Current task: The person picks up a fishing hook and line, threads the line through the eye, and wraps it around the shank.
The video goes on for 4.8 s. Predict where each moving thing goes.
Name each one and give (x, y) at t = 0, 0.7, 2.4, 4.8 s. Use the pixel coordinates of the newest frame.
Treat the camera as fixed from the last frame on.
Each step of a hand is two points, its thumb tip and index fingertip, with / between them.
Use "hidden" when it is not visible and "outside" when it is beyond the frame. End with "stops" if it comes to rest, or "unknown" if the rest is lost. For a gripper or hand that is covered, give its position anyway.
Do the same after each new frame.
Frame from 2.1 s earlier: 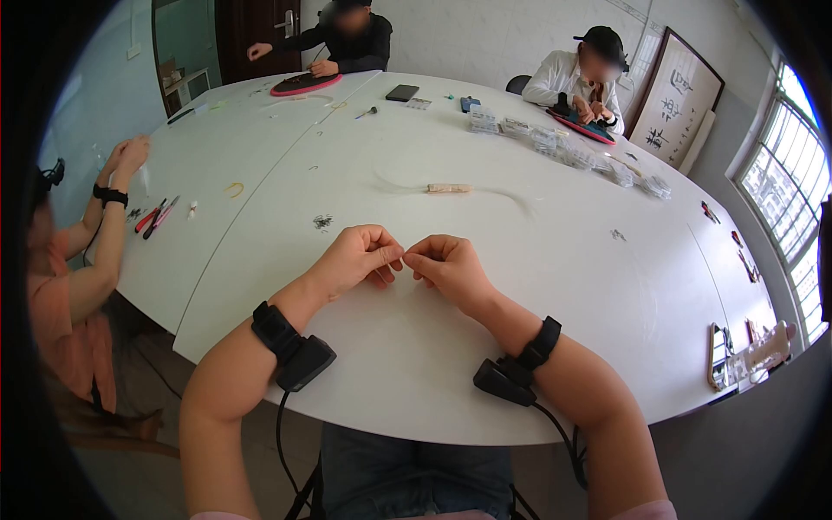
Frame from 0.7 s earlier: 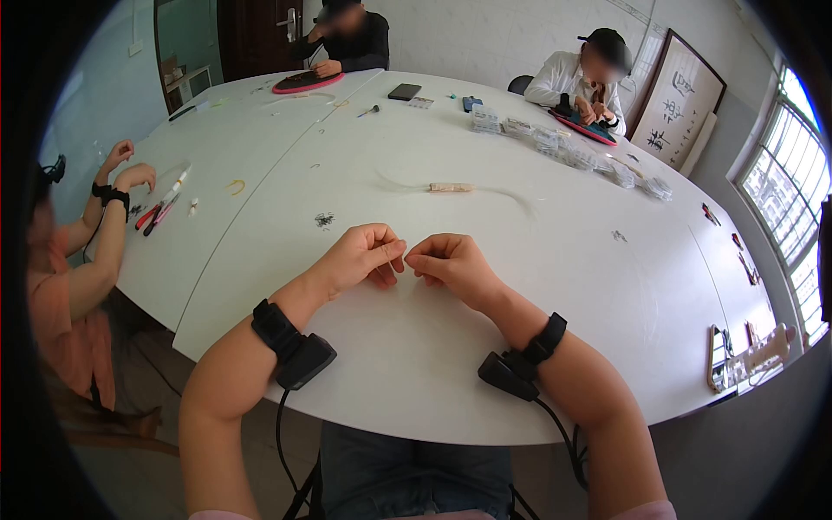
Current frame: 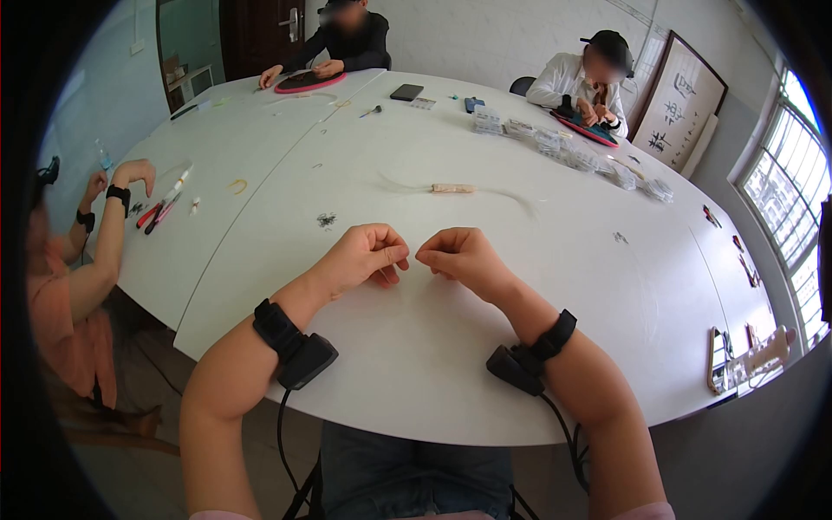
thin clear fishing line strand: (413, 255) (447, 225) (434, 240) (434, 240)
left hand: (409, 249)/(404, 256) (317, 195)/(312, 197) (330, 236)/(326, 234) (326, 231)/(322, 229)
right hand: (421, 252)/(422, 258) (456, 221)/(453, 227) (439, 238)/(439, 242) (440, 238)/(439, 243)

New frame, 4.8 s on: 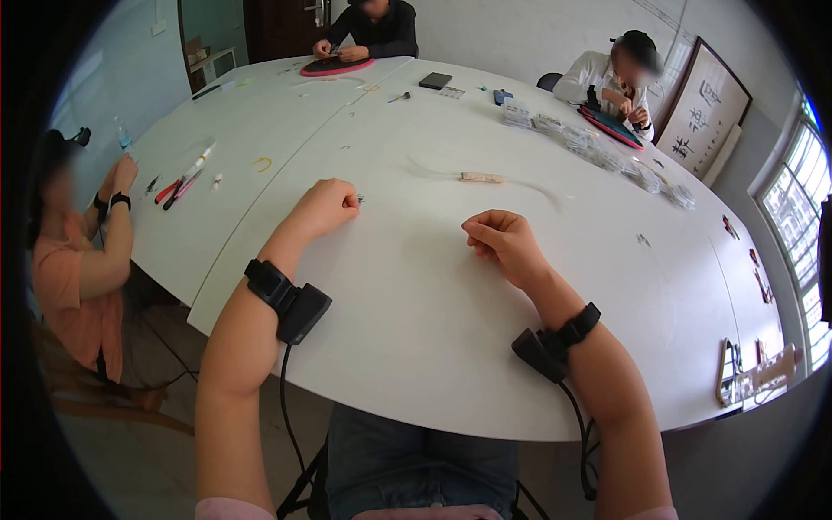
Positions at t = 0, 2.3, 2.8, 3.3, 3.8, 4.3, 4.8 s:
left hand: (352, 211)/(348, 209) (343, 208)/(344, 211) (344, 207)/(345, 209) (350, 209)/(351, 210) (349, 199)/(352, 198) (346, 193)/(348, 190) (341, 182)/(345, 182)

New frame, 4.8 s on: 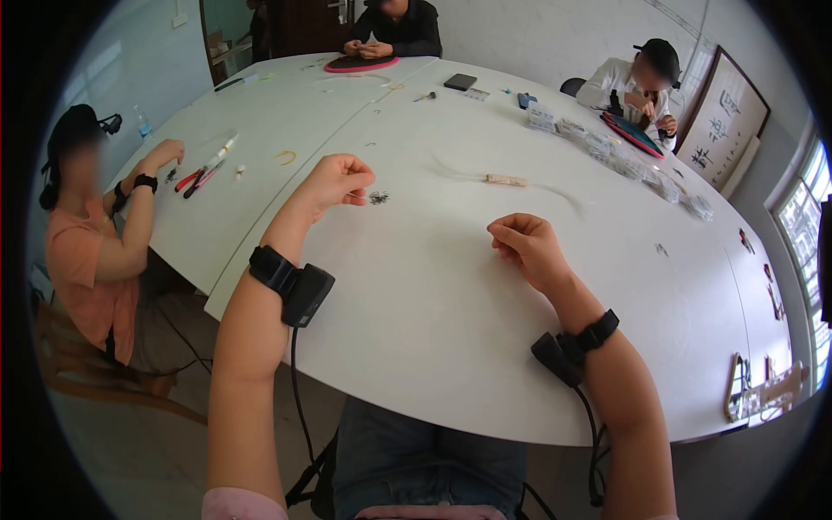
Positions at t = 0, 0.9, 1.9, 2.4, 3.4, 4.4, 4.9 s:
thin clear fishing line strand: hidden (522, 192) (556, 158) (570, 157) (528, 196) (491, 227) (491, 228)
left hand: (367, 178)/(371, 178) (376, 193)/(382, 182) (378, 197)/(388, 189) (377, 182)/(385, 180) (351, 150)/(357, 146) (375, 189)/(371, 191) (371, 189)/(370, 191)

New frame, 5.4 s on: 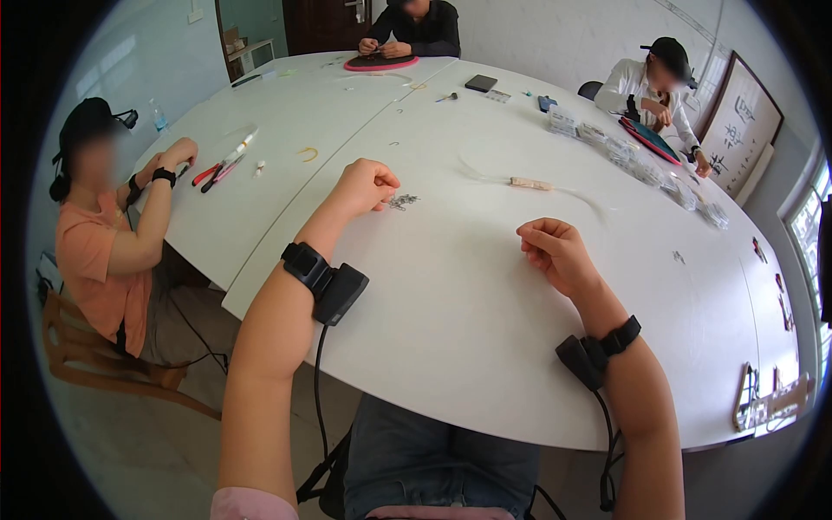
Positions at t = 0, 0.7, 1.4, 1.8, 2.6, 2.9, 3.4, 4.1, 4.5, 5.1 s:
small metal fishing hook: hidden hidden (395, 194) (437, 194) (481, 240) (490, 237) (480, 219) hidden hidden hidden
thin clear fishing line strand: (517, 231) (516, 231) (518, 232) (507, 218) (484, 244) (491, 235) (484, 247) (516, 222) (503, 235) (490, 242)
left hand: (392, 190)/(395, 187) (389, 201)/(387, 196) (391, 191)/(388, 194) (432, 190)/(429, 195) (468, 213)/(463, 215) (478, 237)/(486, 230) (472, 222)/(471, 222) (477, 212)/(475, 219) (491, 242)/(488, 246) (473, 230)/(469, 235)
right hand: (524, 229)/(523, 234) (523, 229)/(521, 234) (524, 230)/(524, 236) (514, 226)/(509, 226) (490, 241)/(490, 252) (498, 234)/(501, 245) (495, 244)/(487, 231) (533, 219)/(520, 214) (531, 216)/(518, 210) (512, 251)/(511, 253)

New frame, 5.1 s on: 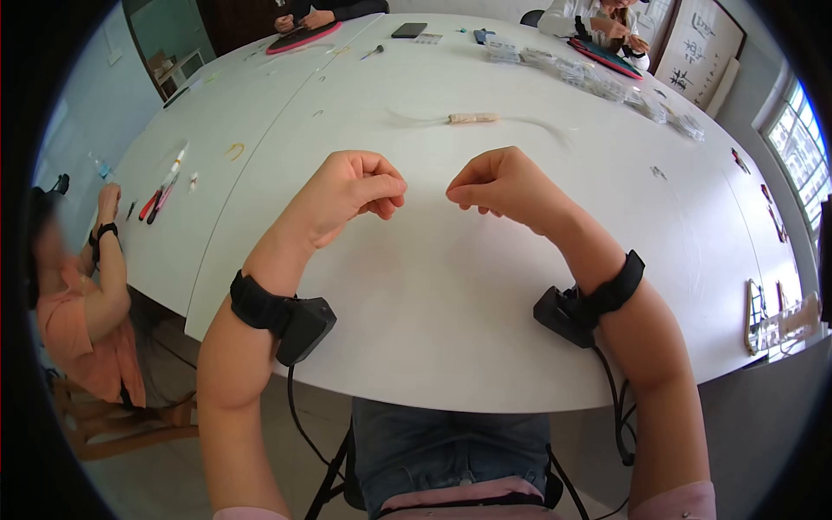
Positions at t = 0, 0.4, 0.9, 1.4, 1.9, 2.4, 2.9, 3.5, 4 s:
small metal fishing hook: hidden hidden (383, 153) (426, 207) (438, 194) (423, 175) (433, 188) stops
thin clear fishing line strand: (428, 192) (430, 183) (424, 161) (427, 208) (439, 194) (442, 178) (435, 191) stops
left hand: (402, 184)/(399, 190) (389, 181)/(384, 189) (379, 159)/(378, 160) (414, 209)/(420, 205) (427, 195)/(430, 198) (414, 177)/(418, 180) (423, 187)/(428, 190) (425, 193)/(429, 194) (426, 195)/(426, 195)
right hand: (456, 198)/(457, 199) (474, 182)/(480, 184) (466, 168)/(463, 173) (432, 201)/(435, 209) (445, 190)/(444, 200) (456, 179)/(448, 181) (441, 191)/(439, 200) stops

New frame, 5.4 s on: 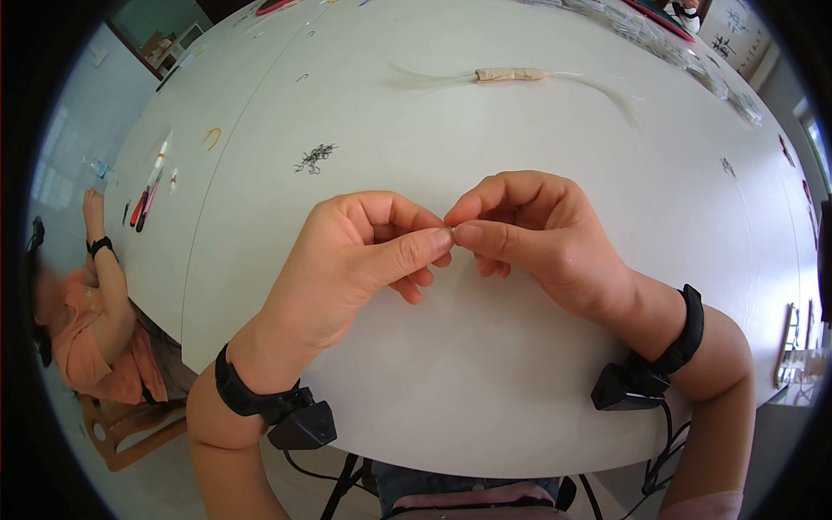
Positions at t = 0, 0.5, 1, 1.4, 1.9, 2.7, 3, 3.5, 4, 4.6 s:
thin clear fishing line strand: (452, 231) (453, 231) (455, 231) (457, 231) (426, 193) (452, 236) (454, 229) (461, 228) (452, 222) (458, 229)
left hand: (439, 229)/(437, 237) (445, 236)/(438, 242) (445, 228)/(438, 243) (450, 236)/(441, 247) (380, 187)/(382, 183) (444, 246)/(440, 248) (440, 242)/(440, 245) (442, 243)/(444, 250) (434, 230)/(436, 238) (441, 241)/(442, 244)
right hand: (468, 230)/(457, 226) (466, 227)/(462, 234) (478, 224)/(462, 223) (466, 226)/(465, 236) (470, 211)/(467, 225) (461, 229)/(458, 239) (465, 219)/(462, 232) (471, 215)/(470, 229) (472, 204)/(465, 210) (467, 218)/(469, 232)

